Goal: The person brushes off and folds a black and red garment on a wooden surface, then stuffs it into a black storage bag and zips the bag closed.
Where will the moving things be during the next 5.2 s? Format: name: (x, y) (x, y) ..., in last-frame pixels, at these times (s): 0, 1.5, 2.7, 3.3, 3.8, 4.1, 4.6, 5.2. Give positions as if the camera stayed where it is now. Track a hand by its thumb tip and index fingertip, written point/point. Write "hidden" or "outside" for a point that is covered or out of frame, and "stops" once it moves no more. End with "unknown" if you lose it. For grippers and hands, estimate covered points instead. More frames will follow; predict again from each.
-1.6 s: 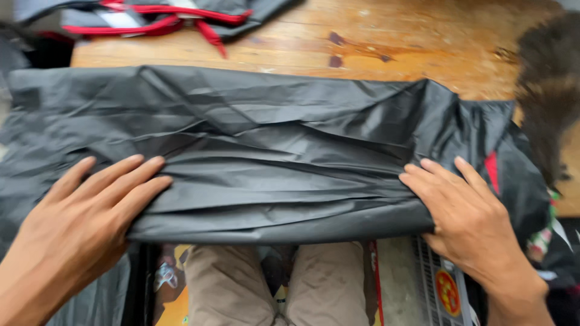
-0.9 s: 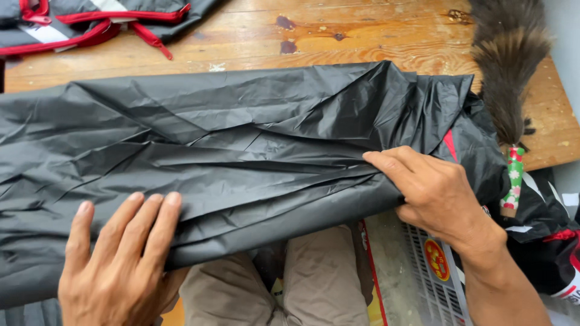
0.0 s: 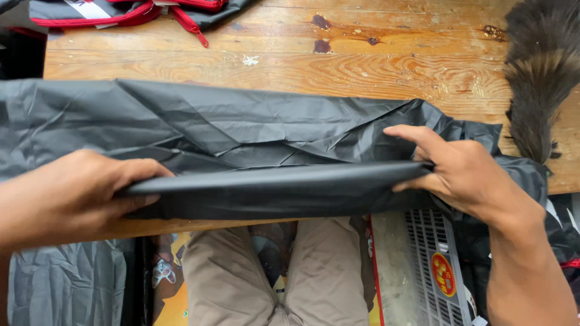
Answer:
black and red rain garment: (254, 163) (261, 151) (272, 142) (261, 146) (253, 147) (255, 145) (257, 159) (257, 171)
left hand: (145, 207)/(162, 194) (234, 174)/(222, 117) (229, 152)/(228, 110) (203, 149)/(189, 99) (207, 155)/(195, 94) (208, 153)/(201, 70) (197, 153)/(184, 130) (179, 153)/(183, 174)
right hand: (397, 193)/(391, 139) (359, 163)/(372, 155) (394, 189)/(413, 118) (410, 150)/(428, 113) (399, 150)/(395, 90) (389, 160)/(405, 58) (396, 145)/(387, 102) (374, 198)/(377, 175)

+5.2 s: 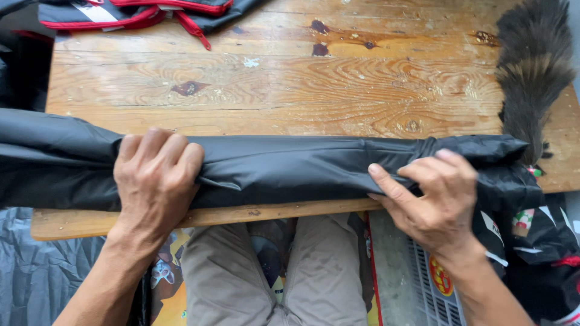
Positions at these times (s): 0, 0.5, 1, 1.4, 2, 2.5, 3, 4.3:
black and red rain garment: (258, 170) (262, 172) (251, 158) (216, 155) (221, 170) (299, 155) (300, 158) (298, 153)
left hand: (181, 153)/(185, 173) (204, 208)/(205, 192) (202, 208)/(185, 224) (325, 142)/(309, 80) (320, 183)/(308, 123) (331, 196)/(304, 124) (329, 201)/(306, 125) (327, 196)/(301, 125)
right hand: (373, 196)/(375, 173) (367, 209)/(368, 186) (371, 183)/(357, 182) (370, 182)/(354, 181) (291, 183)/(324, 121) (436, 151)/(468, 127) (460, 134)/(526, 105) (462, 147)/(448, 144)

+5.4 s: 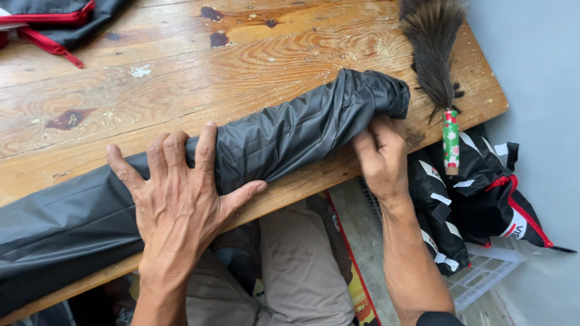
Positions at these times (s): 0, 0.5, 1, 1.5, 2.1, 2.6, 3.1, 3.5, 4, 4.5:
black and red rain garment: (219, 158) (131, 200) (122, 204) (130, 203) (131, 204) (143, 195) (146, 197) (153, 190) (165, 186) (160, 194)
left hand: (263, 190)/(209, 130) (266, 193)/(210, 130) (252, 185)/(184, 124) (269, 196)/(178, 127) outside outside outside (23, 274)/outside (89, 256)/(66, 250) (130, 246)/(128, 193)
right hand: (356, 137)/(362, 142) (385, 142)/(402, 125) (171, 167)/(207, 94) (311, 109)/(326, 77) (313, 118)/(319, 87) (315, 117)/(307, 101) (311, 122)/(309, 106) stops

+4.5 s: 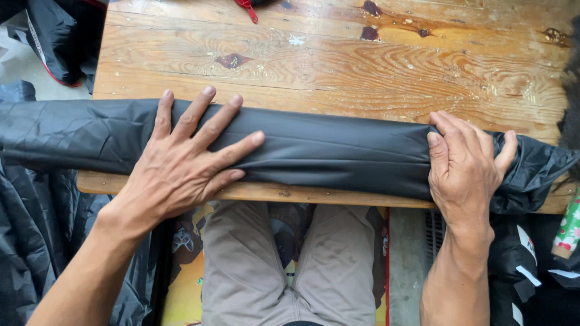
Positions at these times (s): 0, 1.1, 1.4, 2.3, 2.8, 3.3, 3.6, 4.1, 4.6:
black and red rain garment: (276, 149) (289, 154) (273, 140) (298, 150) (279, 152) (263, 149) (278, 149) (280, 153) (271, 147)
left hand: (243, 181)/(262, 138) (315, 189)/(295, 117) (289, 174)/(290, 117) (330, 199)/(304, 117) (300, 185)/(264, 108) (127, 156)/(116, 108) (131, 154)/(97, 108) (131, 167)/(91, 93) (190, 178)/(206, 139)
right hand: (434, 139)/(432, 123) (421, 150)/(471, 110) (243, 164)/(308, 98) (443, 139)/(491, 113) (317, 134)/(338, 97) (293, 157)/(342, 96) (289, 162)/(344, 97) (285, 204)/(312, 111) (285, 184)/(295, 130)

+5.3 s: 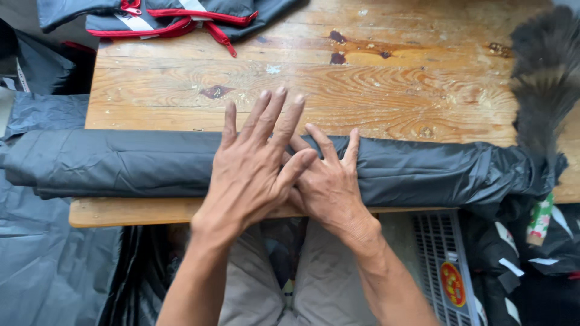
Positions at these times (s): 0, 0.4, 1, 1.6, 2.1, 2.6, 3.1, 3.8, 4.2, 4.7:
black and red rain garment: (285, 163) (300, 164) (303, 167) (310, 170) (331, 168) (310, 170) (248, 172) (262, 169) (235, 168) (224, 200)
left hand: (310, 165)/(301, 109) (301, 165)/(293, 124) (320, 205)/(293, 133) (317, 203)/(296, 136) (319, 215)/(331, 160) (320, 209)/(336, 173) (337, 219)/(341, 202) (350, 218)/(365, 184) (347, 227)/(333, 211) (373, 197)/(372, 174)
right hand: (274, 191)/(271, 154) (294, 193)/(319, 134) (465, 157)/(498, 136) (494, 176)/(574, 188) (461, 193)/(456, 198) (425, 162)/(444, 156) (391, 175)/(383, 153) (407, 164)/(449, 164) (356, 166)/(338, 152) (314, 189)/(325, 157)

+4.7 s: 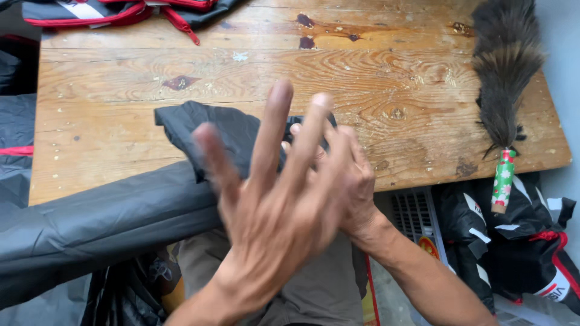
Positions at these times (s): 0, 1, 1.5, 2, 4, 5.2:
black and red rain garment: (190, 195) (187, 174) (184, 178) (187, 179) (310, 133) (321, 160)
left hand: (336, 179)/(335, 157) (268, 157)/(239, 174) (232, 169)/(223, 152) (126, 233)/(73, 230) (296, 176)/(283, 81) (346, 116)/(320, 102)
right hand: (283, 176)/(291, 143) (323, 142)/(366, 97) (217, 166)/(227, 117) (212, 165)/(220, 137) (249, 192)/(246, 159) (408, 124)/(401, 113)

